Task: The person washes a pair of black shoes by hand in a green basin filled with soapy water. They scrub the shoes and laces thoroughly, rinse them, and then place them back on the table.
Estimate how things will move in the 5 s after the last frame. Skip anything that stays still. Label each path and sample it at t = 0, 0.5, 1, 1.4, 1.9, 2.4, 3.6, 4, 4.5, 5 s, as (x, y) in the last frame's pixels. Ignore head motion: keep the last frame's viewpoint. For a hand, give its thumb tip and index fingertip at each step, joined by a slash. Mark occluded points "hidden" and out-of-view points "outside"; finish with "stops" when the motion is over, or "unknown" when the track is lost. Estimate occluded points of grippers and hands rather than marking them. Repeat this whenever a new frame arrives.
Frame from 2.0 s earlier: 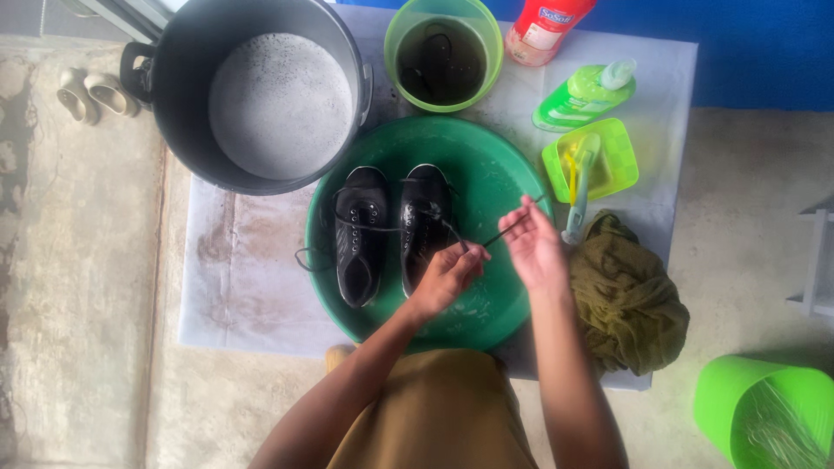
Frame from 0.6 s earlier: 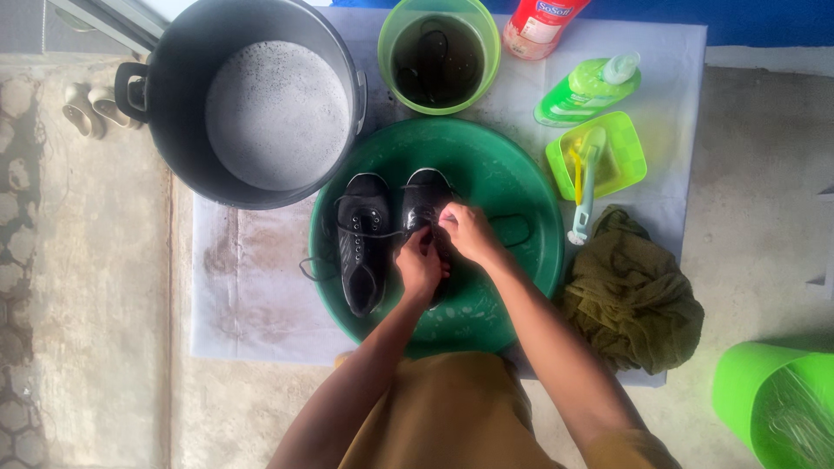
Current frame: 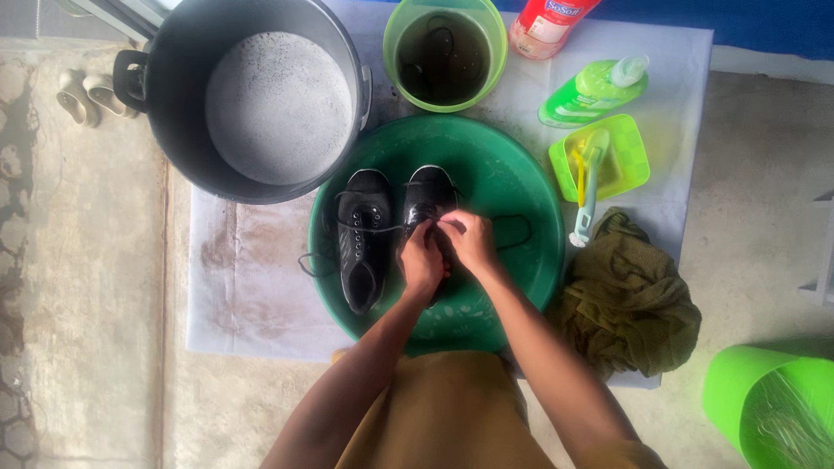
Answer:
black sneaker: (427, 232) (429, 236) (429, 247) (431, 248) (429, 254) (433, 258) (434, 256) stops
black shoelace: (439, 225) (444, 242) (449, 245) (441, 240) (435, 240) (444, 237) (448, 244) stops
left hand: (432, 233)/(432, 220) (432, 234)/(433, 232) (434, 252)/(433, 256) (435, 257)/(425, 255) (416, 243)/(427, 237) (429, 244)/(440, 237) (434, 241)/(451, 231) (440, 236)/(440, 234) (454, 237)/(453, 245) (452, 237)/(453, 243)
right hand: (440, 224)/(445, 220) (442, 268)/(448, 253) (453, 253)/(460, 252) (435, 242)/(434, 256) (438, 243)/(435, 252) (445, 238)/(441, 257) (445, 247)/(435, 262) (447, 249)/(438, 264) (449, 243)/(438, 257) (447, 246)/(439, 257)

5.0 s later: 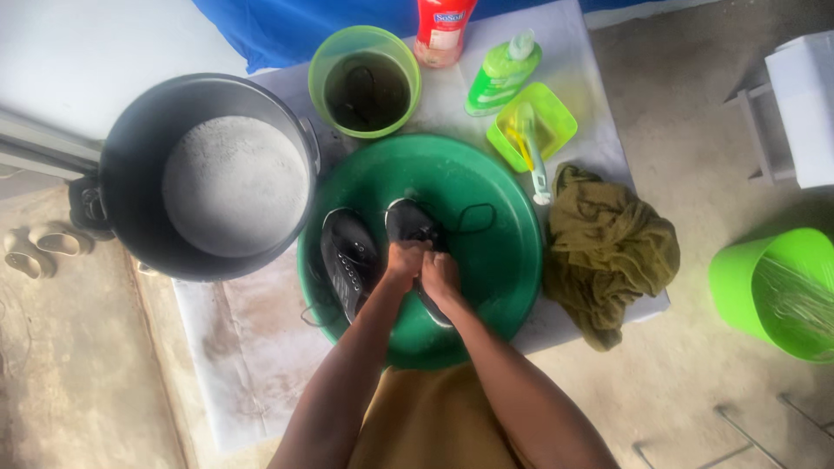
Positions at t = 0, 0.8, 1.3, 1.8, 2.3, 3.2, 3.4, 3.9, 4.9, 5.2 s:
black sneaker: (421, 261) (418, 263) (419, 269) (418, 271) (420, 272) (420, 276) stops
black shoelace: (430, 249) (425, 255) (426, 258) (426, 259) (426, 263) (421, 272) (416, 269) (441, 258) (425, 259) (425, 261)
left hand: (430, 244)/(433, 249) (417, 257)/(427, 250) (417, 256)/(419, 249) (413, 260)/(424, 250) (417, 262)/(425, 251) stops
right hand: (429, 253)/(426, 267) (430, 258)/(424, 275) (425, 260)/(429, 273) (426, 262)/(427, 277) (429, 265)/(425, 283) (413, 279)/(415, 299) (411, 271)/(415, 280) (477, 226)/(472, 236) (424, 273)/(424, 272) (420, 279)/(423, 276)

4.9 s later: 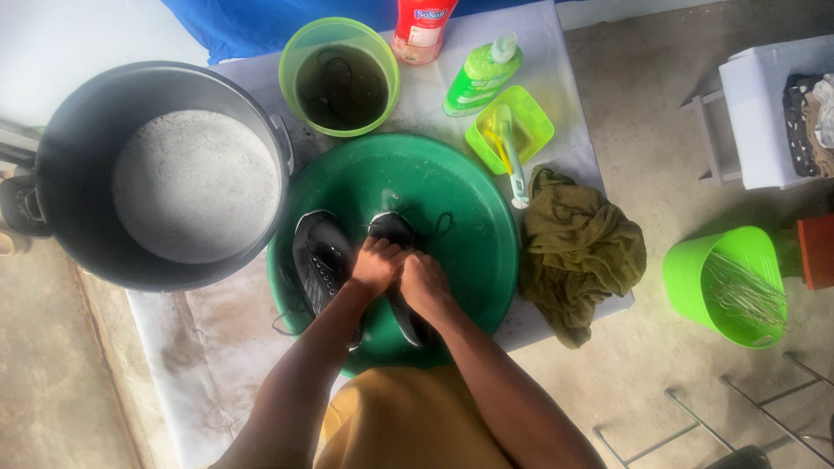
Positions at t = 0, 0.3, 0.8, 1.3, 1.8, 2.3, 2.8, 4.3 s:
black shoelace: (409, 255) (410, 257) (420, 267) (405, 254) (409, 260) (409, 270) (410, 285) (406, 277)
right hand: (408, 270)/(408, 268) (405, 276)/(408, 273) (423, 274)/(439, 280) (409, 256)/(411, 248) (409, 261)/(419, 281) (410, 274)/(416, 295) (400, 309)/(405, 329) (402, 292)/(411, 307)

